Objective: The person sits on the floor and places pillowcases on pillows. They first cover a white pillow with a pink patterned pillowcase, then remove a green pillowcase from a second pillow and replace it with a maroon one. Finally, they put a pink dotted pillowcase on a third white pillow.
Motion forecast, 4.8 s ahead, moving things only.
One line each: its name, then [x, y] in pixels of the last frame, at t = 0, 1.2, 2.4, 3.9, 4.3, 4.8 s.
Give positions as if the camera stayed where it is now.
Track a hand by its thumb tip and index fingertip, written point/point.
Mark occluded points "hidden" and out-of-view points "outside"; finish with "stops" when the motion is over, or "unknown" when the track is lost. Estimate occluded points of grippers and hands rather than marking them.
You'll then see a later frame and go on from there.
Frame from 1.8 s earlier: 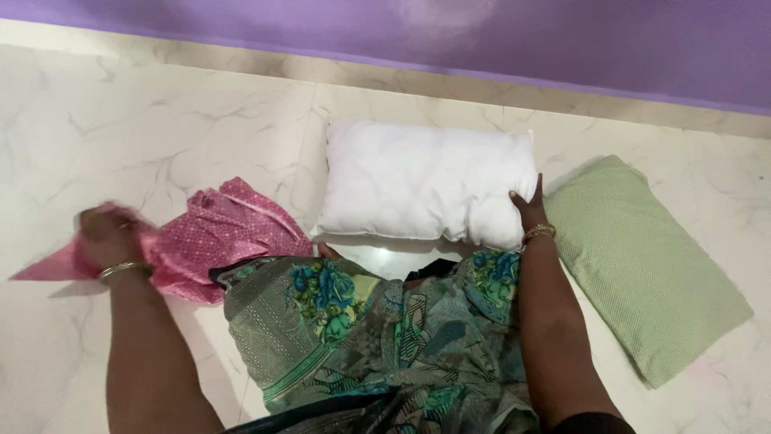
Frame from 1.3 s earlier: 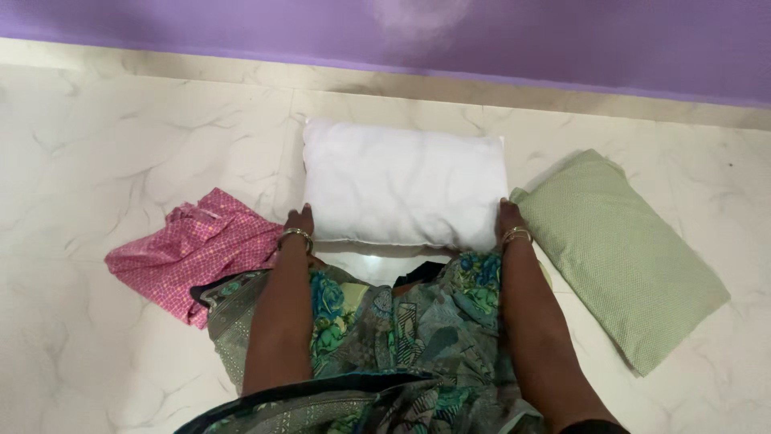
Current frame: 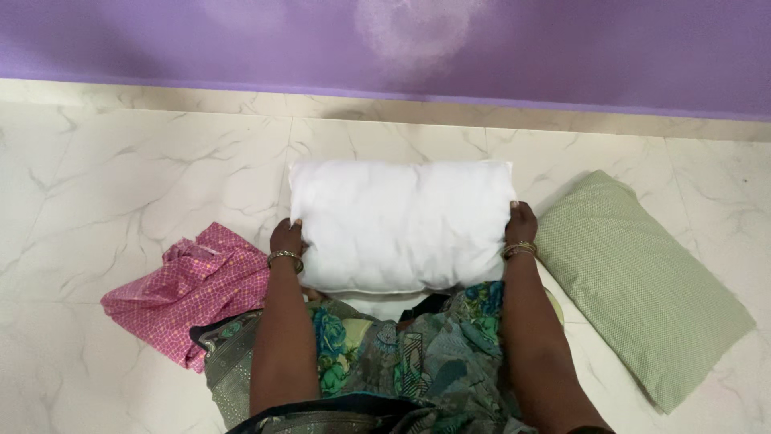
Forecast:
white pillow: [401, 225] [394, 207] [394, 234] stops
pink patterned pillowcase: [187, 292] [187, 292] [187, 292] [210, 249] [409, 238] [417, 235]
left hand: [300, 219]/[297, 221] [294, 227]/[277, 232] [395, 256]/[384, 221] [222, 236]/[227, 231] [350, 256]/[347, 243] [338, 242]/[324, 222]
right hand: [514, 197]/[512, 203] [496, 230]/[502, 228] [430, 265]/[455, 225] [416, 261]/[423, 236] [473, 250]/[457, 241] [526, 240]/[541, 226]

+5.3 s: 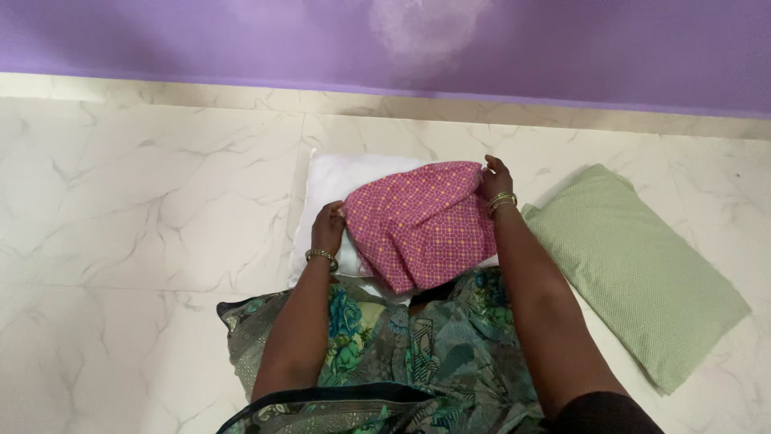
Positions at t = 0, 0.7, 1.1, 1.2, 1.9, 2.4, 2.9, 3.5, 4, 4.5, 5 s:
pink patterned pillowcase: [419, 223] [401, 225] [412, 229] [412, 231] [381, 274] [343, 205] [435, 199] [410, 231] [388, 228] [390, 231] [389, 253]
left hand: [341, 211]/[337, 199] [274, 206]/[274, 205] [391, 267]/[386, 235] [399, 273]/[393, 261] [218, 291]/[226, 278] [164, 173]/[174, 174] [303, 276]/[307, 269] [328, 274]/[335, 265] [325, 275]/[332, 268] [335, 275]/[337, 269] [330, 251]/[323, 245]
right hand: [484, 165]/[485, 154] [492, 202]/[492, 200] [421, 259]/[415, 248] [415, 265]/[408, 246] [483, 232]/[487, 221] [543, 118]/[542, 126] [645, 231]/[644, 223] [497, 186]/[496, 172] [387, 282]/[388, 272] [345, 285]/[344, 264] [368, 367]/[376, 354]

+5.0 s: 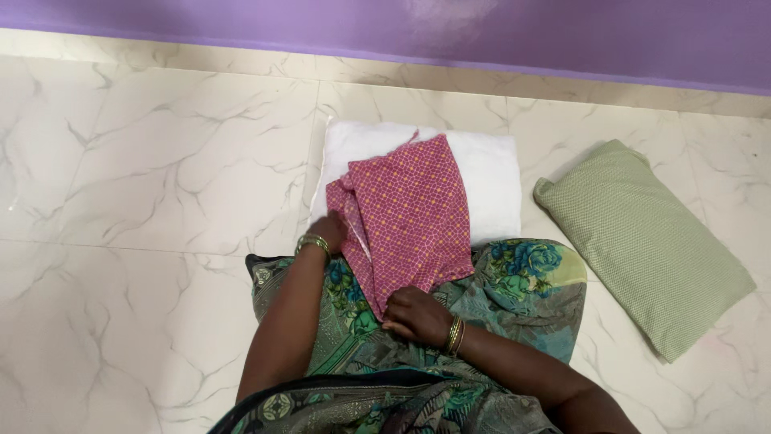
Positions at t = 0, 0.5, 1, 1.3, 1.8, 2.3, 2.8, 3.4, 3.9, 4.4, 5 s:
pink patterned pillowcase: [406, 219] [398, 225] [397, 227] [400, 224] [437, 210] [439, 216] [452, 224] [411, 149] [411, 183] stops
left hand: [345, 221]/[337, 215] [346, 173]/[342, 166] [330, 185]/[324, 184] [332, 182]/[328, 183] [322, 178]/[318, 166] [394, 250]/[403, 231] [333, 144]/[336, 139] [326, 193]/[329, 184] [329, 206]/[325, 203] [388, 190]/[371, 155] [365, 146]/[350, 126]
right hand: [384, 327]/[391, 316] [382, 337]/[387, 327] [386, 335]/[389, 324] [404, 325]/[405, 313] [524, 272]/[526, 265] [525, 255]/[530, 244] [608, 168]/[607, 164] [510, 201]/[507, 194] [482, 217]/[484, 219] [418, 189]/[434, 166] [434, 154]/[453, 137]

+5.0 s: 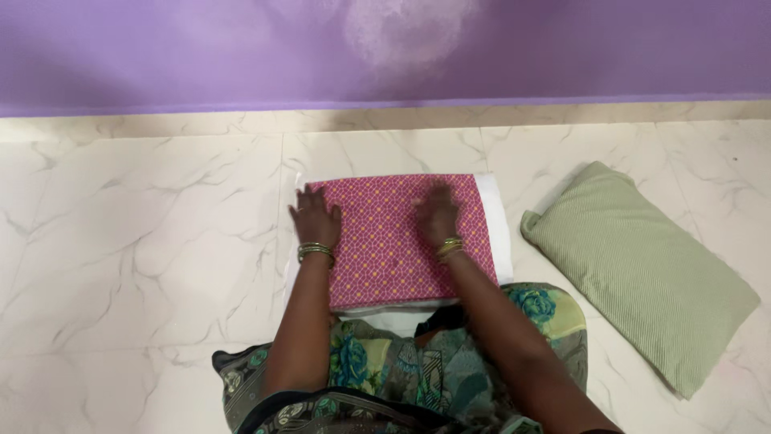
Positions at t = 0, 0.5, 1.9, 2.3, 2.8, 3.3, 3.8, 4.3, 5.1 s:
pink patterned pillowcase: [398, 237] [398, 237] [398, 237] [401, 231] [425, 266] [397, 229] [396, 222] [397, 233] [397, 233]
left hand: [340, 207]/[321, 187] [364, 213]/[343, 191] [341, 259]/[313, 248] [337, 276]/[316, 272] [300, 269]/[304, 263] [296, 228]/[300, 228] [313, 247]/[300, 243] [361, 238]/[351, 206] [339, 215]/[327, 191]
right hand: [414, 203]/[431, 182] [418, 198]/[430, 182] [456, 240]/[473, 223] [476, 258]/[495, 224] [548, 245]/[547, 221] [503, 206]/[508, 188] [481, 223]/[489, 200] [345, 260]/[346, 228] [426, 202]/[436, 183]

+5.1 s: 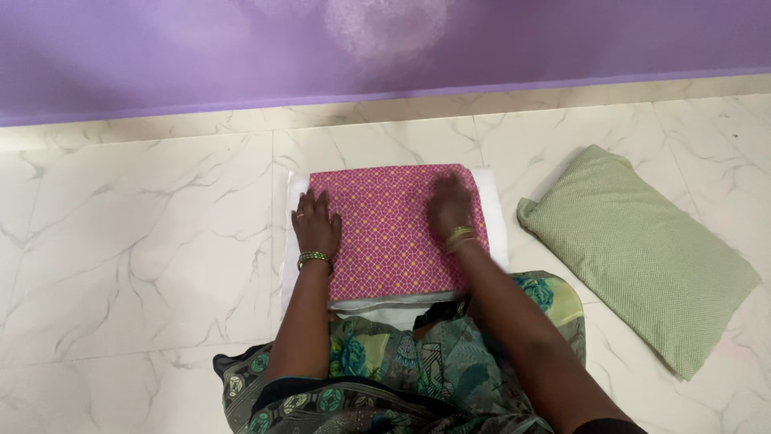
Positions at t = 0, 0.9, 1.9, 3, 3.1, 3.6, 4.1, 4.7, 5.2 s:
white pillow: [393, 236] [393, 236] [387, 241] outside outside outside outside stops
pink patterned pillowcase: [395, 231] [395, 231] [382, 229] outside outside outside outside stops
green pillowcase: [637, 257] [637, 257] [660, 252] [569, 218] [544, 208] [394, 213] [387, 229] [393, 228] [409, 221]
left hand: [339, 216]/[325, 193] [339, 232]/[324, 206] [402, 271]/[415, 244] [129, 431]/outside outside outside [218, 341]/[184, 334] [294, 261]/[269, 265] [307, 239]/[298, 246]
right hand: [426, 199]/[434, 179] [498, 214]/[510, 201] [626, 283]/[650, 281] [547, 255]/[545, 254] [530, 247]/[532, 249] [409, 264]/[406, 259] [469, 248]/[471, 232] [470, 243]/[493, 227] [492, 216]/[507, 197]

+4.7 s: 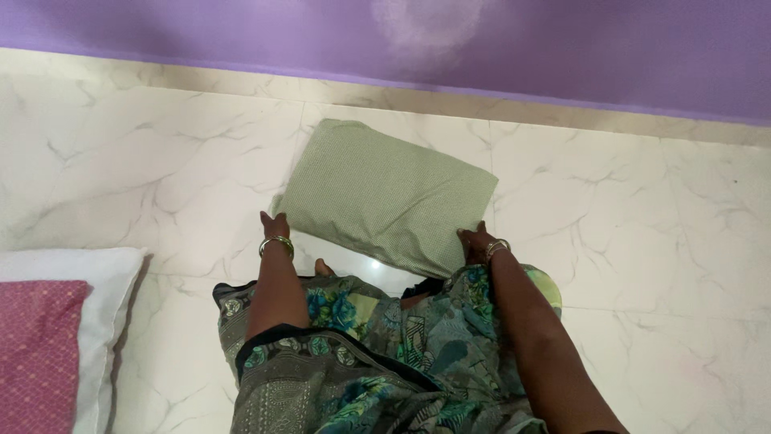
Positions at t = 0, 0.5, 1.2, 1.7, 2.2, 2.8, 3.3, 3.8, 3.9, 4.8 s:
green pillowcase: [385, 197] [401, 192] [407, 216] [413, 213] [398, 216] [409, 207] [404, 213] [397, 223] [401, 219] [410, 228]
maroon pillow: hidden hidden hidden hidden hidden [327, 210] [326, 228] [319, 265] [320, 257] [350, 241]
left hand: [287, 211]/[262, 211] [303, 192]/[293, 198] [333, 216]/[317, 205] [321, 217]/[314, 206] [316, 238]/[305, 248] [333, 203]/[331, 201] [324, 207]/[334, 203] [330, 196]/[321, 194] [330, 190]/[323, 185] [369, 200]/[355, 186]
right hand: [456, 228]/[483, 220] [482, 205]/[501, 191] [491, 204]/[496, 197] [487, 229]/[500, 223] [451, 241]/[484, 205] [454, 232]/[484, 204] [466, 232]/[485, 214] [475, 212]/[494, 213] [477, 208]/[495, 208] [451, 199]/[460, 183]

